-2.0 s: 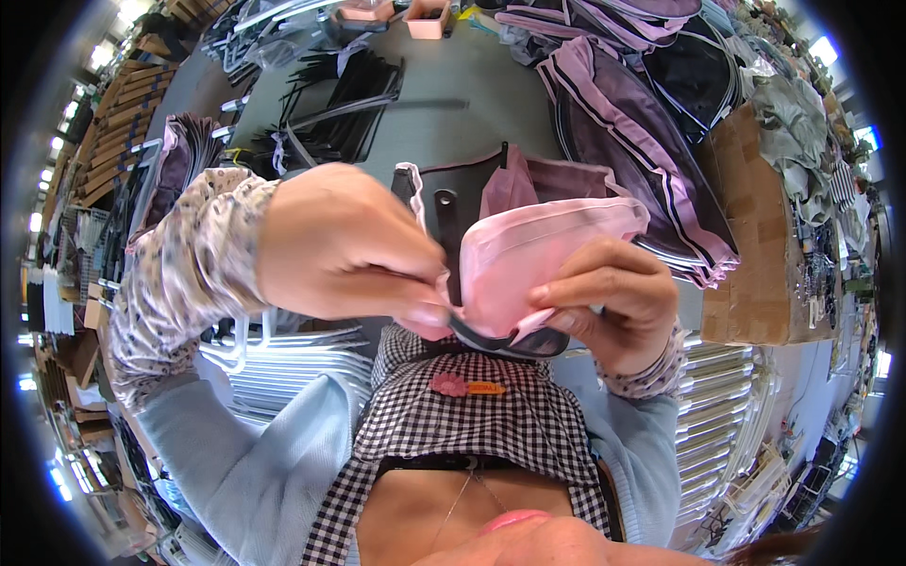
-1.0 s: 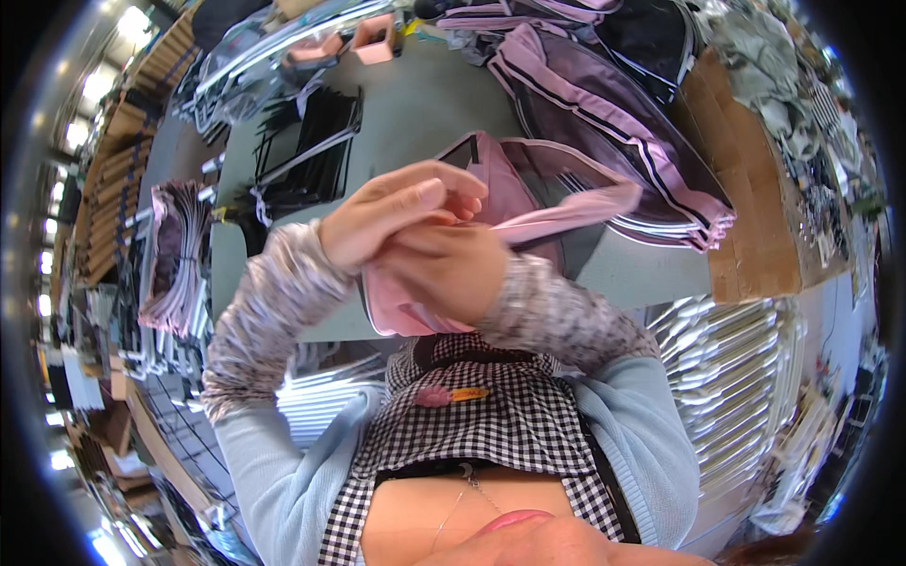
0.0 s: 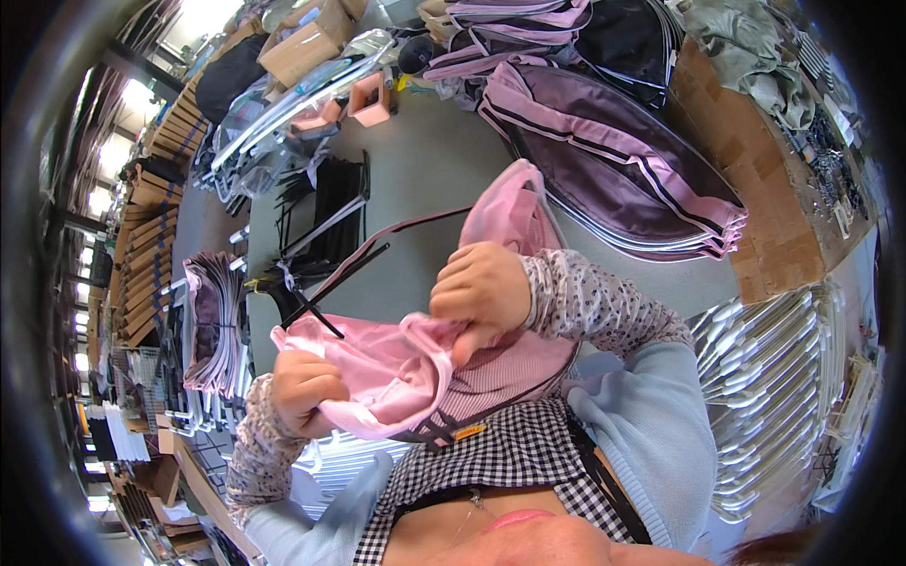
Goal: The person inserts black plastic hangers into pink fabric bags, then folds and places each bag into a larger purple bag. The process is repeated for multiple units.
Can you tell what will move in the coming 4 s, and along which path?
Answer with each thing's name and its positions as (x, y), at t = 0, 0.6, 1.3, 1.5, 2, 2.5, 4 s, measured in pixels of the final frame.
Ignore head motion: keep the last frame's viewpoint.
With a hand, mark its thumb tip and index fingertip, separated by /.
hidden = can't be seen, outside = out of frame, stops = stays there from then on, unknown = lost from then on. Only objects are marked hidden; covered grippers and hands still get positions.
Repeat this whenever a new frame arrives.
pink and black fabric bag: (446, 347) (501, 284) (498, 297) (490, 301) (489, 279) (492, 216) (512, 19)
black U-shaped hanger frame: (319, 314) (365, 284) hidden hidden hidden hidden hidden
left hand: (359, 412)/(343, 399) (392, 332)/(394, 326) (483, 342)/(498, 303) (477, 338)/(488, 300) (501, 361)/(517, 314) (452, 313)/(465, 296) (536, 214)/(545, 215)
right hand: (456, 366)/(452, 309) (423, 369)/(451, 325) (598, 215)/(598, 217) (569, 245)/(572, 233) (578, 219)/(583, 206) (542, 213)/(539, 194) (575, 240)/(577, 234)

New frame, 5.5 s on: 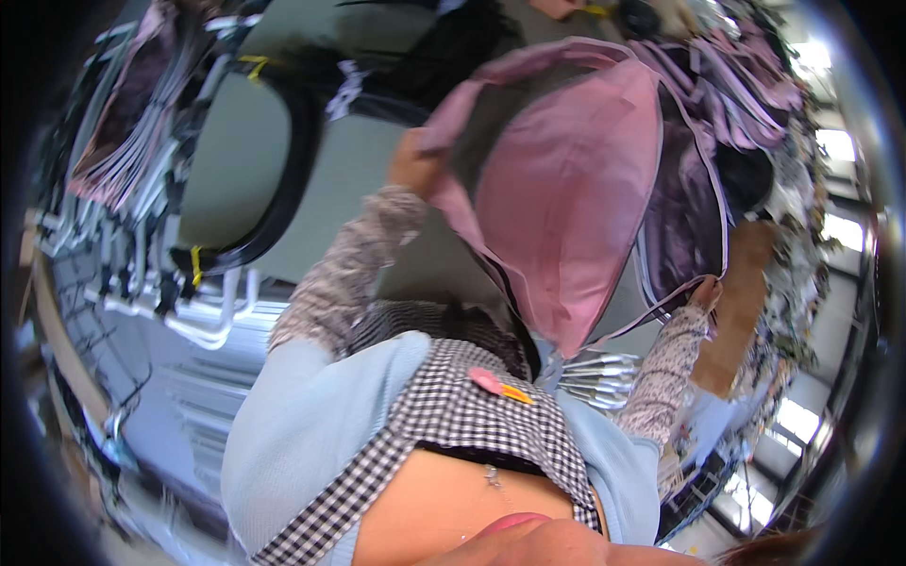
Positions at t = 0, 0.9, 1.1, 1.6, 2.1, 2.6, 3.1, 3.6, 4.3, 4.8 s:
pink and black fabric bag: (566, 198) (545, 225) (532, 226) (529, 217) (546, 214) (593, 220) (602, 305) (651, 338) (594, 277) (646, 236)
flexible black plastic strip: hidden (322, 223) (417, 433) (579, 479) (595, 492) hidden hidden hidden hidden hidden
left hand: (447, 152)/(437, 137) (314, 254)/(336, 217) (435, 431)/(482, 411) (579, 503)/(578, 473) (594, 448)/(599, 434) (554, 346)/(563, 305) (575, 331)/(574, 297) (663, 286)/(642, 272) (415, 292)/(397, 257) (312, 167)/(308, 145)
right hand: (701, 272)/(709, 279) (536, 314)/(526, 310) (532, 306)/(527, 306) (527, 297)/(521, 300) (537, 302)/(528, 302) (607, 351)/(620, 319) (646, 279)/(649, 274) (728, 266)/(708, 234) (721, 279)/(718, 273) (694, 289)/(699, 285)

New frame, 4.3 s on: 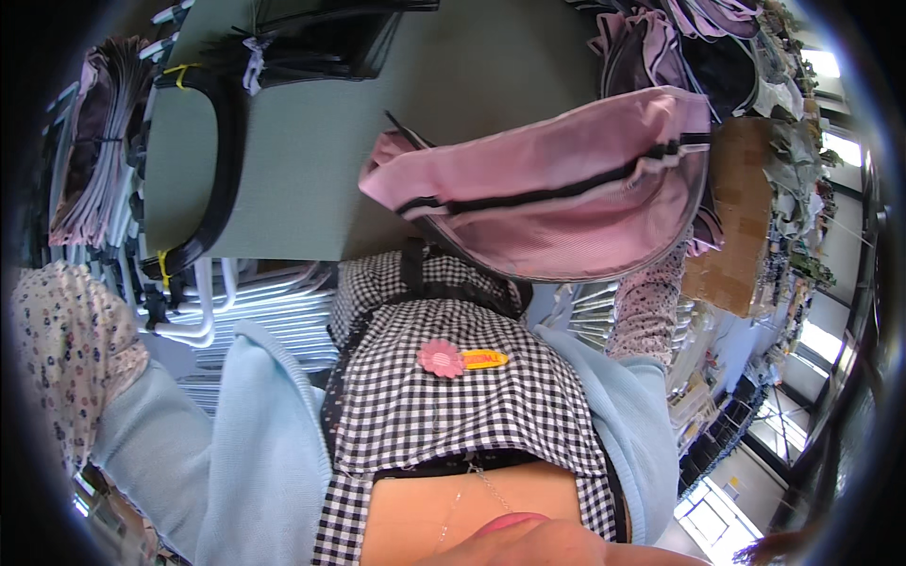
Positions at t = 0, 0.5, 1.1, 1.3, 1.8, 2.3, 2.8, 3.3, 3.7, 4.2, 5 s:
pink and black fabric bag: (552, 184) (587, 111) (569, 132) (644, 191) (644, 191) (644, 191) (644, 191) (644, 191) (644, 191) (644, 191) (624, 184)
black U-shaped hanger frame: hidden hidden hidden hidden (376, 8) (383, 12) (574, 111) (643, 367) (347, 393) (435, 276) (395, 54)
left hand: (234, 235)/(244, 205) (136, 152)/(153, 135) (94, 126)/(112, 108) (78, 93)/(97, 78) outside (249, 9)/(243, 18) (432, 122)/(433, 170) (581, 549)/(519, 503) (131, 411)/(217, 432) (196, 259)/(188, 197) (455, 155)/(453, 106)
right hand: (715, 177)/(711, 172) (687, 191)/(692, 187) (472, 125)/(483, 95) (471, 106)/(480, 76) outside (516, 20)/(514, 28) (650, 63)/(673, 51) (656, 288)/(661, 270) (681, 90)/(706, 67) (609, 103)/(576, 102) (501, 110)/(499, 95)

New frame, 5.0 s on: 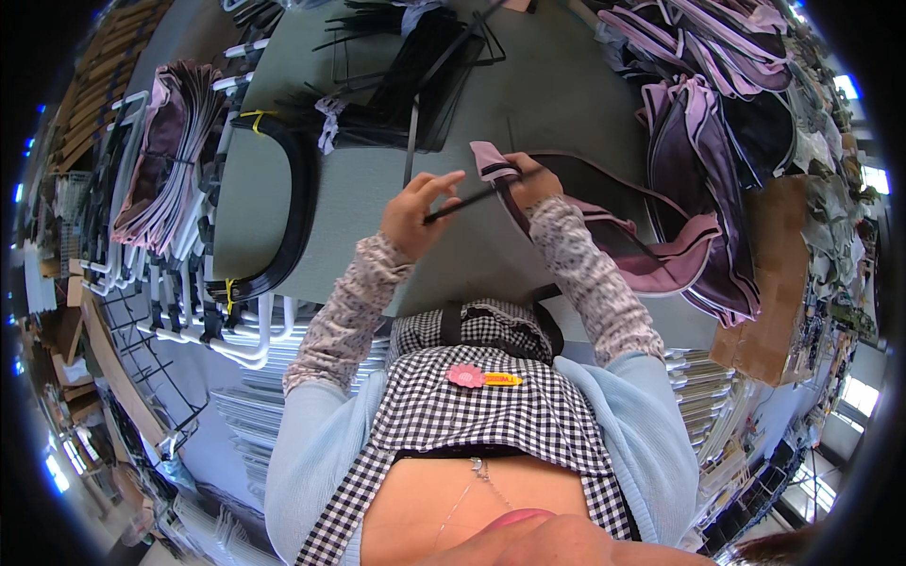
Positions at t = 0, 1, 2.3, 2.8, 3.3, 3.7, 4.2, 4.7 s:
pink and black fabric bag: (609, 226) (581, 261) (669, 288) (669, 300) (680, 329) (664, 302) (696, 323) (660, 268)
black U-shaped hanger frame: (413, 139) (436, 222) (470, 317) (540, 338) (627, 328) (547, 300) (669, 376) hidden
left hand: (456, 207)/(453, 173) (454, 234)/(439, 226) (508, 376)/(504, 367) (603, 358)/(604, 336) (658, 341)/(613, 336) (581, 320)/(556, 299) (691, 406)/(679, 287) (613, 269)/(606, 237)
right hand: (506, 173)/(507, 161) (617, 218)/(607, 208) (674, 321)/(672, 312) (616, 341)/(627, 330) (703, 337)/(710, 331) (706, 311)/(714, 313) (695, 312)/(698, 310) (451, 324)/(436, 308)

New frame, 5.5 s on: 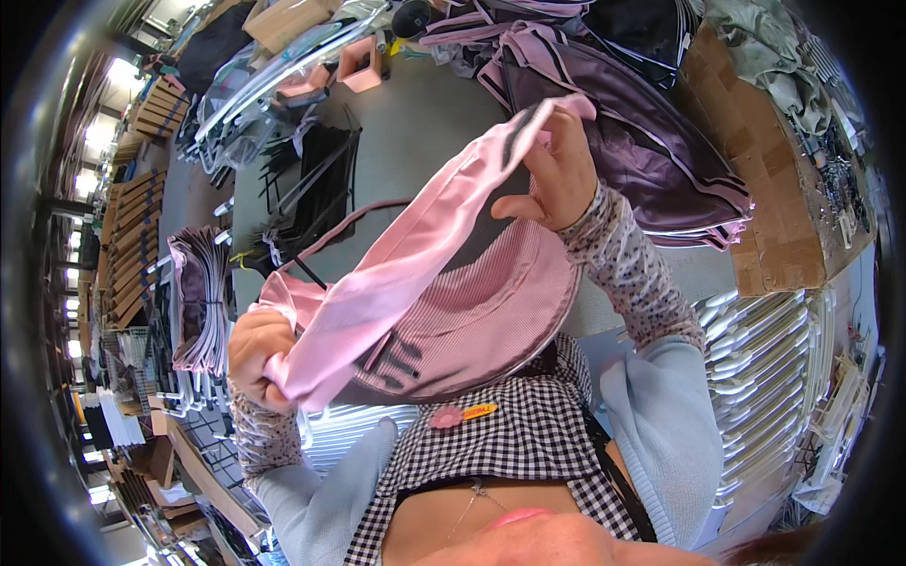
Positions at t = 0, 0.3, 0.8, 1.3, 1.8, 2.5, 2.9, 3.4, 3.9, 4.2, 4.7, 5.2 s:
pink and black fabric bag: (439, 276) (430, 303) (428, 307) (449, 307) (466, 274) (506, 259) (523, 260) (513, 247) (453, 85) outside outside outside
pink and black fabric bag: (630, 134) (630, 134) (630, 134) (630, 134) (630, 134) (630, 134) (630, 134) (630, 134) (630, 134) (630, 134) (610, 141) (612, 142)
left hand: (301, 381)/(295, 340) (319, 372)/(303, 332) (289, 371)/(296, 345) (394, 369)/(387, 331) (397, 299)/(389, 290) (490, 342)/(489, 304) (470, 311)/(463, 302) (455, 337)/(461, 302) (420, 222)/(426, 198) outside outside (552, 18)/outside
right hand: (489, 212)/(502, 150) (461, 270)/(462, 223) (470, 281)/(477, 227) (437, 362)/(451, 296) (478, 266)/(495, 236) (545, 283)/(568, 268) (547, 325)/(563, 277) (537, 310)/(517, 291) (488, 181)/(477, 173) (626, 153)/(638, 138) (652, 202)/(662, 192) (644, 187)/(664, 169)

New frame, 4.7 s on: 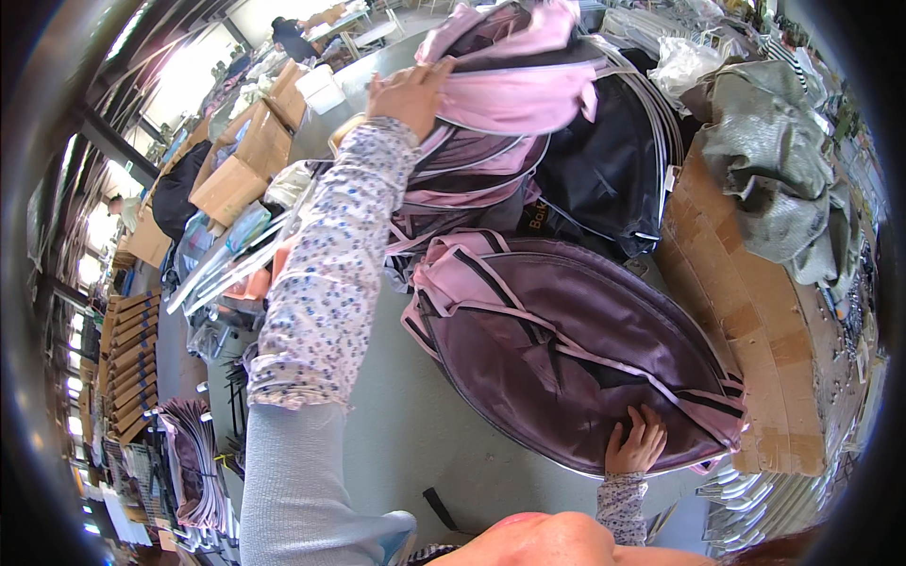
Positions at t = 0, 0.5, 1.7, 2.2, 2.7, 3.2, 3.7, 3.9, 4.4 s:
pink and black fabric bag: (510, 71) (470, 116) (470, 116) (470, 116) (470, 116) hidden hidden hidden hidden
pink and black fabric bag: (573, 354) (577, 356) (472, 457) (444, 469) (400, 445) (405, 450) (374, 483) (367, 480) (359, 490)
flexible black plastic strip: hidden hidden hidden hidden hidden (268, 498) outside outside outside
left hand: (441, 97)/(450, 56) (467, 242)/(476, 195) (438, 503)/(441, 488) (330, 529)/(354, 527) (292, 470)/(313, 470) (266, 496)/(262, 494) outside outside outside
right hand: (625, 426)/(638, 410) (615, 409)/(641, 384) (477, 502)/(497, 469) (492, 473)/(512, 450) (580, 458)/(619, 430) (474, 536)/(505, 520) (443, 537)/(446, 545) (433, 536)/(438, 544) (414, 543)/(418, 555)

